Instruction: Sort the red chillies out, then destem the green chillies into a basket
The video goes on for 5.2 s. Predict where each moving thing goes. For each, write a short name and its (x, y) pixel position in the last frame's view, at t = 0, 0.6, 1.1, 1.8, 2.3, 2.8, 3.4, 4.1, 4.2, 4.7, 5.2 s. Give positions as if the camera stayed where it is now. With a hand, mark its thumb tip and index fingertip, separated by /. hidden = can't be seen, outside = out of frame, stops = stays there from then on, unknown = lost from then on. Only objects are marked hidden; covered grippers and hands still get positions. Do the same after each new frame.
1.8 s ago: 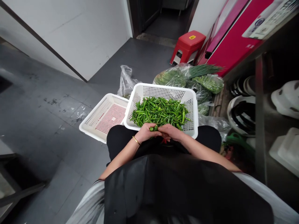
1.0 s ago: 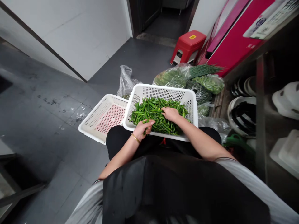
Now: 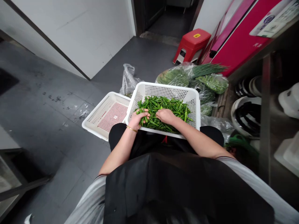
bunch of green chillies: (143, 114) (156, 114) (148, 120) (149, 113) (112, 121) stops
bunch of green chillies: hidden hidden hidden hidden hidden (146, 119) (153, 114) (162, 115) (164, 116) (160, 118) (150, 115)
left hand: (146, 112)/(145, 111) (158, 117)/(157, 118) (159, 121)/(154, 121) (154, 116)/(152, 114) (146, 115)/(146, 110) (151, 116)/(150, 116) (159, 116)/(158, 115) (170, 117)/(166, 119) (171, 120)/(167, 121) (166, 120)/(165, 119) (160, 111)/(158, 113)
right hand: (157, 117)/(158, 117) (159, 117)/(163, 121) (162, 118)/(164, 116) (161, 117)/(163, 118) (161, 118)/(166, 120) (164, 127)/(164, 126) (163, 120)/(162, 118) (166, 112)/(166, 115) (167, 112)/(168, 116) (172, 127)/(174, 130) (167, 119)/(169, 122)

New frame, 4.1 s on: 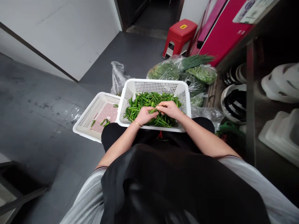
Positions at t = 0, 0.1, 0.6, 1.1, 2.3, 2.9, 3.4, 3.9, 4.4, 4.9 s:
bunch of green chillies: (152, 111) (154, 112) (151, 114) (140, 112) (130, 115) (130, 116) (143, 110) (135, 114) (127, 116) (137, 117)
left hand: (160, 113)/(157, 115) (162, 115)/(158, 117) (157, 116)/(156, 115) (149, 108)/(147, 110) (132, 110)/(135, 107) (134, 110)/(135, 111) (151, 112)/(147, 112) (141, 112)/(141, 111) (131, 108)/(130, 110) (141, 110)/(141, 108)
right hand: (155, 108)/(156, 110) (157, 108)/(158, 111) (164, 122)/(167, 124) (158, 114)/(161, 118) (149, 121)/(150, 120) (149, 116)/(147, 116) (149, 106)/(150, 106) (150, 104)/(148, 103) (139, 114)/(143, 112) (142, 115)/(145, 119)

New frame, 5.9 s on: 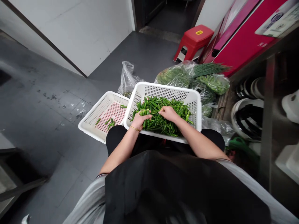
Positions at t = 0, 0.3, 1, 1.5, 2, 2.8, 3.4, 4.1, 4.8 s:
bunch of green chillies: (145, 113) (152, 111) (134, 115) (150, 115) (153, 114) hidden hidden hidden hidden
bunch of green chillies: hidden hidden hidden hidden hidden (155, 116) (151, 122) (152, 118) (152, 116)
left hand: (153, 116)/(150, 111) (159, 113)/(157, 107) (139, 111)/(137, 112) (158, 117)/(153, 114) (159, 116)/(157, 112) (157, 120)/(157, 120) (151, 124)/(152, 123) (153, 124)/(153, 120) (154, 111)/(154, 113)
right hand: (160, 112)/(161, 113) (158, 113)/(159, 113) (154, 124)/(154, 121) (158, 117)/(159, 119) (160, 106)/(162, 108) (159, 115)/(160, 115) (158, 122)/(158, 123) (158, 113)/(158, 115) (155, 116)/(158, 122)

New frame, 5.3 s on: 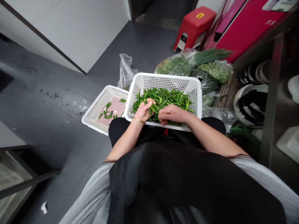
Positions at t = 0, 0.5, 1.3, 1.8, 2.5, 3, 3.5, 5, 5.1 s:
bunch of green chillies: (150, 108) (150, 108) (142, 108) (158, 109) (148, 115) (148, 115) (114, 105) hidden hidden
bunch of green chillies: hidden hidden hidden hidden hidden hidden hidden (163, 119) (153, 108)
left hand: (152, 101)/(153, 105) (153, 102)/(153, 103) (148, 102)/(146, 106) (164, 106)/(161, 108) (156, 109)/(154, 112) (154, 103)/(152, 108) unknown
right hand: (160, 117)/(162, 121) (159, 108)/(160, 114) (171, 107)/(177, 109) (163, 113)/(167, 115) (164, 119)/(167, 121) (169, 105)/(168, 104) (171, 103)/(172, 105) (162, 130)/(169, 132) (165, 122)/(170, 124)

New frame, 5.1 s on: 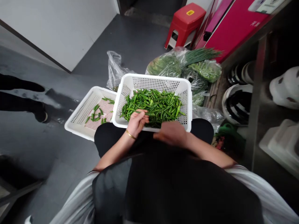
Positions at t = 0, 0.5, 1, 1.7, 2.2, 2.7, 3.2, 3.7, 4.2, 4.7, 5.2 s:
bunch of green chillies: (142, 114) (146, 115) (140, 117) (147, 122) (142, 123) (149, 119) (141, 121) (145, 116) (138, 119) (139, 120) (147, 122)
left hand: (145, 113)/(144, 115) (153, 110)/(150, 112) (142, 109)/(141, 116) (153, 124)/(148, 128) (151, 123)/(149, 123) (154, 112)/(153, 115) (145, 112)/(143, 116) (154, 118)/(151, 116) (143, 116)/(144, 114) (147, 116)/(146, 116) (155, 118)/(151, 120)
right hand: (154, 131)/(160, 131) (159, 109)/(163, 112) (156, 108)/(159, 108) (153, 120)/(155, 123) (159, 109)/(159, 111) (153, 121)/(159, 125) (155, 128)/(154, 127) (156, 113)/(155, 112) (158, 119)/(158, 117) (157, 119)/(158, 117) (153, 113)/(153, 112)

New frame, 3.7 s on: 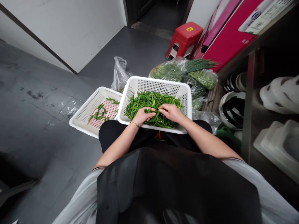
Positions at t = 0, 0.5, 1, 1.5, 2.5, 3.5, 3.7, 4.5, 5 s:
bunch of green chillies: (149, 113) (142, 114) (143, 115) (151, 118) (145, 113) (138, 114) (136, 114) (147, 117) (141, 117)
left hand: (157, 114)/(154, 113) (147, 112)/(148, 111) (151, 112)/(149, 112) (158, 114)/(154, 116) (151, 107)/(147, 108) (143, 112)/(142, 110) (141, 112)/(142, 108) (156, 119)/(152, 115) (148, 113)/(147, 111)
right hand: (159, 110)/(158, 110) (160, 117)/(160, 116) (159, 118)/(160, 116) (156, 110)/(156, 110) (154, 112)/(155, 118) (154, 111)/(153, 112) (155, 114)/(154, 113) (150, 124)/(154, 128) (159, 115)/(158, 115)

